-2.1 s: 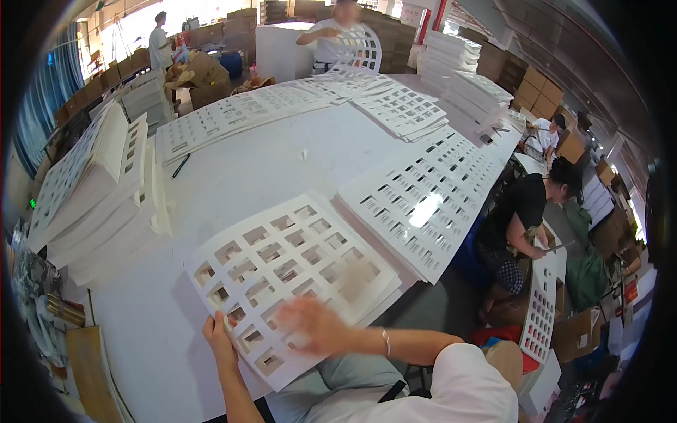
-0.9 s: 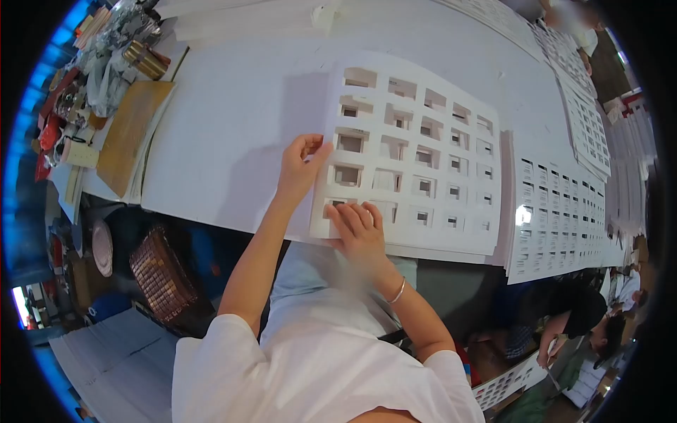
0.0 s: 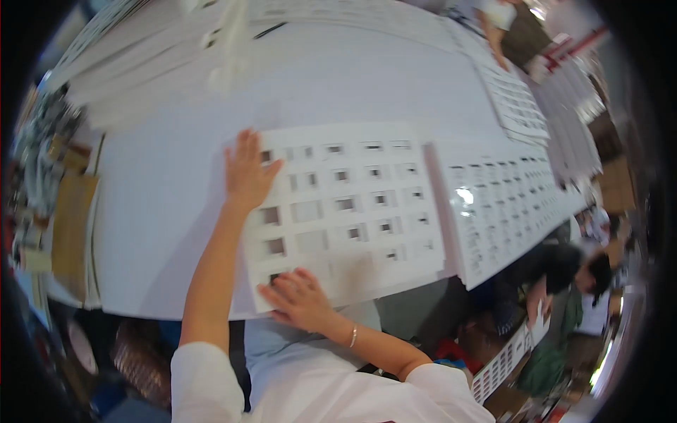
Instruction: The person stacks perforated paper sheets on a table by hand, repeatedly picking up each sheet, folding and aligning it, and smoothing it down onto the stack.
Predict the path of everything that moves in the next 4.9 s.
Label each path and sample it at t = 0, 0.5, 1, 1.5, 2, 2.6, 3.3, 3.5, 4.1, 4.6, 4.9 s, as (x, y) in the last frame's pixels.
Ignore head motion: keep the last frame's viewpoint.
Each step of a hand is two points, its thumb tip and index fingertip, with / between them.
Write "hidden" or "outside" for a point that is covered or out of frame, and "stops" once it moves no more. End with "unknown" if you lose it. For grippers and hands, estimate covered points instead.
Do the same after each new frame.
white perforated paper sheet: (497, 206) (497, 206) (497, 206) (497, 206) (497, 206) (497, 206) (497, 206) (497, 206) (497, 212) (449, 216) (380, 206)
left hand: (276, 161)/(253, 134) (282, 219)/(249, 191) (282, 220)/(249, 192) unknown
right hand: (273, 311)/(262, 286) (284, 308)/(277, 287) outside outside outside (286, 408)/(252, 414) (265, 389)/(249, 383) (414, 241)/(423, 220) (458, 242)/(462, 239) (501, 225)/(493, 236) (483, 185)/(477, 196)

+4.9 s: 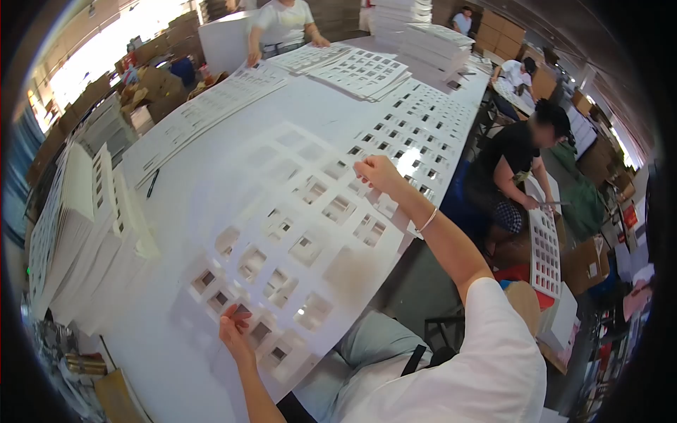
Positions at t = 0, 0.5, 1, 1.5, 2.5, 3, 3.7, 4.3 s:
white perforated paper sheet: (296, 249) (270, 263) (271, 270) (267, 281) (272, 276) (288, 262) (284, 268) hidden
white perforated paper sheet: (400, 159) (400, 159) (400, 159) (400, 159) (400, 159) (400, 159) (385, 171) (330, 242)
left hand: (221, 315)/(238, 307) (210, 314)/(230, 312) (224, 315)/(233, 319) (216, 312)/(227, 317) (213, 275)/(186, 271) (255, 315)/(222, 309) unknown
right hand: (353, 166)/(358, 176) (334, 209)/(342, 208) (284, 276)/(275, 254) (297, 371)/(268, 367) (293, 377)/(267, 361) (299, 376)/(280, 360) (373, 217)/(377, 206) (357, 155)/(365, 178)

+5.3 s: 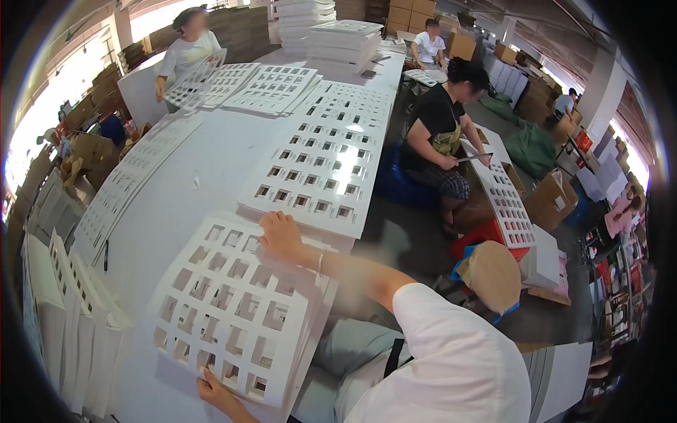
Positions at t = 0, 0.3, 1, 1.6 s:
white perforated paper sheet: (231, 301) (232, 299) (239, 299) (244, 294)
left hand: (203, 369)/(213, 372) (204, 370)/(198, 367) (172, 350)/(149, 349) (194, 346)/(169, 349)
right hand: (263, 240)/(261, 226) (271, 387)/(243, 377) (291, 402)/(261, 397) (287, 403)/(262, 396)

